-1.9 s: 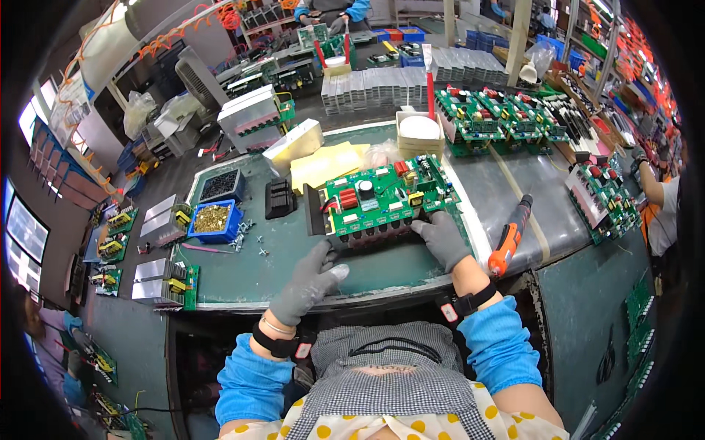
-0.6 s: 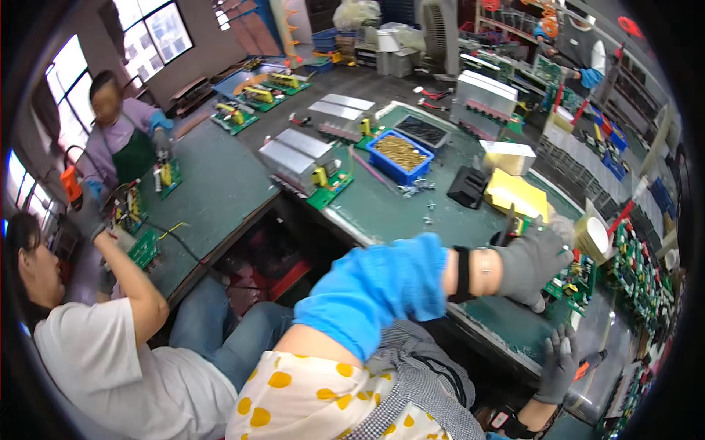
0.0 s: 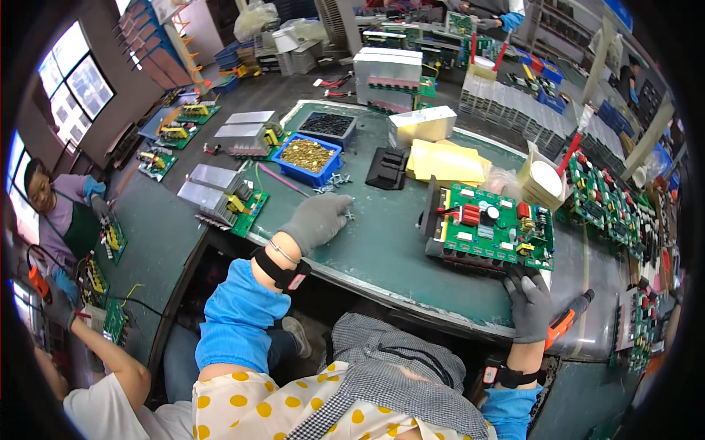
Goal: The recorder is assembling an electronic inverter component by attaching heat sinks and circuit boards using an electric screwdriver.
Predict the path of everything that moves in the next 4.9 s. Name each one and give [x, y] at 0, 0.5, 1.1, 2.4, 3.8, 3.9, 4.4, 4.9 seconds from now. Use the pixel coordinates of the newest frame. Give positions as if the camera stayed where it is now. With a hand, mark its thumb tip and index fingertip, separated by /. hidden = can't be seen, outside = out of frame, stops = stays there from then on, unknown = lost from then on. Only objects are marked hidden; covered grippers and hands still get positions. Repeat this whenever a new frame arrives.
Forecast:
orange and gray electric screwdriver: [567, 318] [567, 318] [567, 318] [597, 315] [474, 302] [470, 301] [452, 292] [602, 300]
small silver screw: hidden hidden [338, 198] hidden [459, 179] [455, 181] hidden hidden
left hand: [343, 220]/[348, 201] [342, 208]/[341, 203] [334, 203]/[333, 195] [321, 201]/[323, 195] [442, 160]/[457, 166] [438, 161]/[453, 169] [441, 166]/[448, 168] [322, 120]/[334, 114]
right hand: [527, 280]/[524, 261] [521, 274]/[522, 254] [583, 308]/[595, 312] [612, 326]/[609, 294] [462, 336]/[480, 277] [459, 335]/[478, 278] [450, 330]/[472, 274] [592, 293]/[598, 276]

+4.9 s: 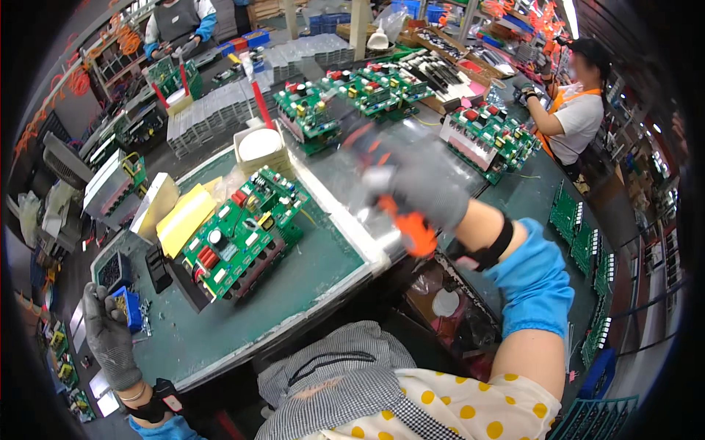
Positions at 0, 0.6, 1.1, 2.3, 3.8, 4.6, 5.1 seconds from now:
orange and gray electric screwdriver: [386, 181] [356, 219] [356, 219] [356, 219] [356, 219] [356, 219] [375, 213]
left hand: [87, 296]/[90, 281] [152, 330]/[154, 323] [166, 333]/[166, 325] unknown
right hand: [368, 189]/[368, 164] [407, 180]/[402, 172] [564, 57]/[568, 61] unknown

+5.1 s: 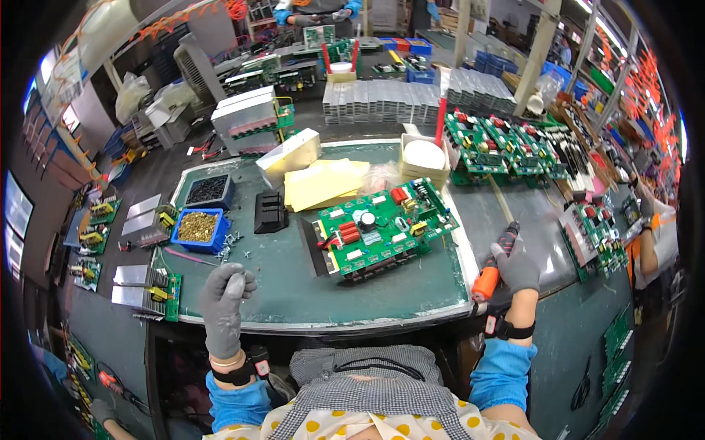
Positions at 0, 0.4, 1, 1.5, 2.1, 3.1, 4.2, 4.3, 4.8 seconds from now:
green circuit board assembly with black end plate: [380, 231] [380, 231] [380, 231] [380, 231] [380, 231] [380, 231] [389, 220] stops
orange and gray electric screwdriver: [496, 263] [491, 261] [508, 265] [479, 300] [386, 310] [411, 316] [419, 348] stops
small silver screw: hidden hidden hidden [273, 212] [285, 215] [356, 213] [375, 262] stops
left hand: [238, 276]/[238, 268] [256, 269]/[258, 260] [250, 259]/[256, 249] [257, 212]/[276, 206] [268, 206]/[285, 205] [349, 204]/[353, 205] [364, 272]/[373, 227] [365, 270]/[372, 227] [366, 260]/[374, 225]
right hand: [495, 247]/[517, 239] [486, 247]/[515, 248] [511, 252]/[509, 248] [479, 340]/[460, 290] [393, 351]/[382, 286] [414, 353]/[399, 302] [426, 372]/[409, 339] stops

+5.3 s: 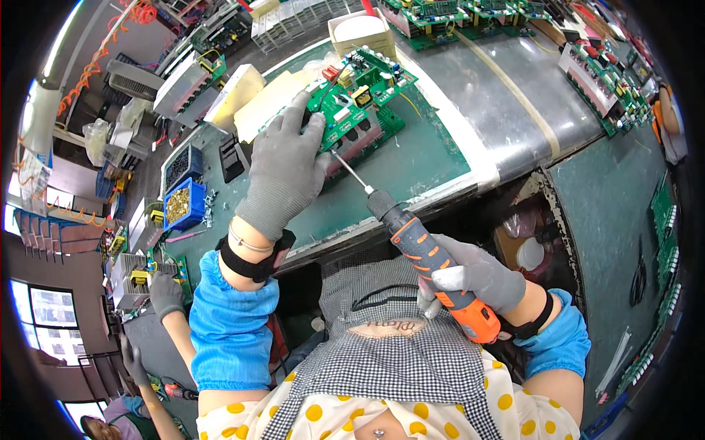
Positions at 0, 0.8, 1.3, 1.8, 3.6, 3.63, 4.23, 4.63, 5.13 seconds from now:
green circuit board assembly with black end plate: [342, 107] [342, 107] [342, 107] [350, 113] [333, 127] stops
orange and gray electric screwdriver: [426, 256] [425, 252] [430, 252] [442, 265] [413, 59] [414, 61] [534, 83] [529, 104] [529, 104]
right hand: [437, 281]/[410, 255] [435, 274]/[408, 252] [437, 269]/[409, 247] [445, 289]/[425, 268] [518, 121]/[486, 85] [518, 124]/[487, 86] [540, 89]/[542, 78] [550, 112]/[565, 87] [460, 11]/outside

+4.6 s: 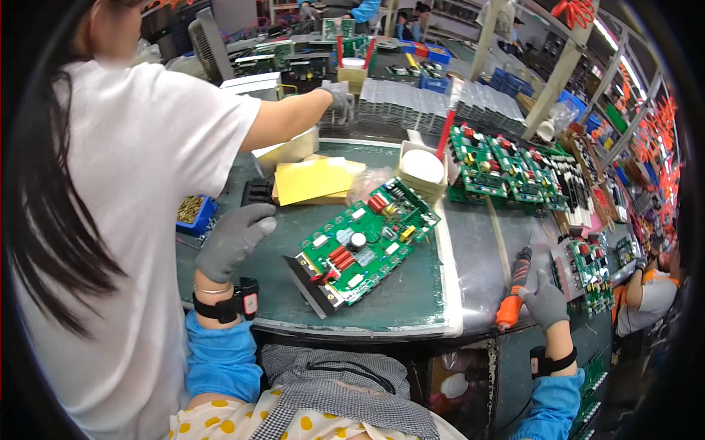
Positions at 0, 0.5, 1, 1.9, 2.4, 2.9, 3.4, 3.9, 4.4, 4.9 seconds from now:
green circuit board assembly with black end plate: [365, 246] [365, 246] [365, 246] [365, 246] [365, 246] [365, 246] [365, 246] [362, 248] [401, 255] [391, 259]
flat aluminum bar: hidden hidden hidden [56, 308] [61, 317] [81, 327] [79, 333] [79, 333] [79, 333] hidden
left hand: [273, 225]/[271, 212] [269, 244]/[269, 232] [265, 167]/[255, 161] [146, 296]/[119, 299] [92, 314]/[91, 332] [104, 332]/[99, 345] [266, 264]/[275, 246] [295, 276]/[307, 264] [353, 327]/[367, 313] [339, 251]/[350, 243]
right hand: [524, 291]/[546, 273] [505, 194]/[520, 178] [489, 209]/[490, 190] [462, 240]/[459, 217] [446, 243]/[440, 222] [441, 259]/[433, 233] [402, 343]/[403, 317] [429, 266]/[421, 259] [504, 312]/[485, 298] [470, 323]/[440, 305]

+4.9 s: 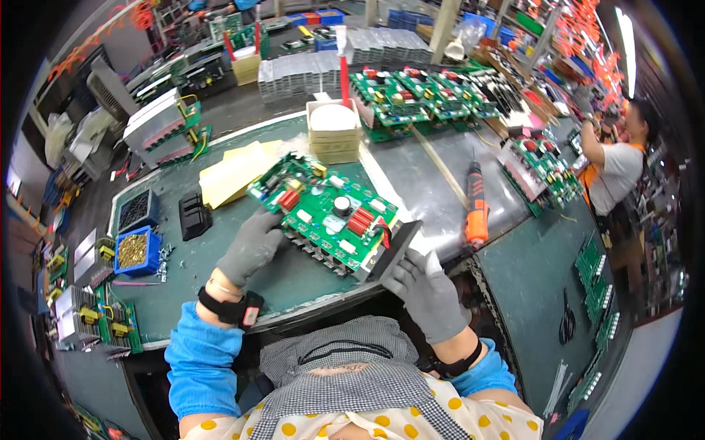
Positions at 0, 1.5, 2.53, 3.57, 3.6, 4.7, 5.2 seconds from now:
green circuit board assembly with black end plate: [331, 217] [276, 217] [276, 217] [276, 217] [276, 217] [280, 217] [282, 217]
orange and gray electric screwdriver: [476, 205] [481, 201] [295, 317] [355, 312] [362, 314] stops
small silver screw: hidden hidden [156, 240] [247, 229] [257, 222] [297, 230] [299, 230]
left hand: [281, 230]/[290, 219] [280, 217]/[248, 172] [142, 244]/[157, 236] [243, 223]/[234, 200] [250, 221]/[236, 189] [290, 239]/[284, 203] [288, 233]/[285, 203]
right hand: [435, 250]/[400, 245] [477, 191]/[485, 164] [323, 350]/[289, 303] [371, 352]/[345, 319] [376, 351]/[350, 318] [373, 347]/[362, 303] [372, 347]/[366, 302]

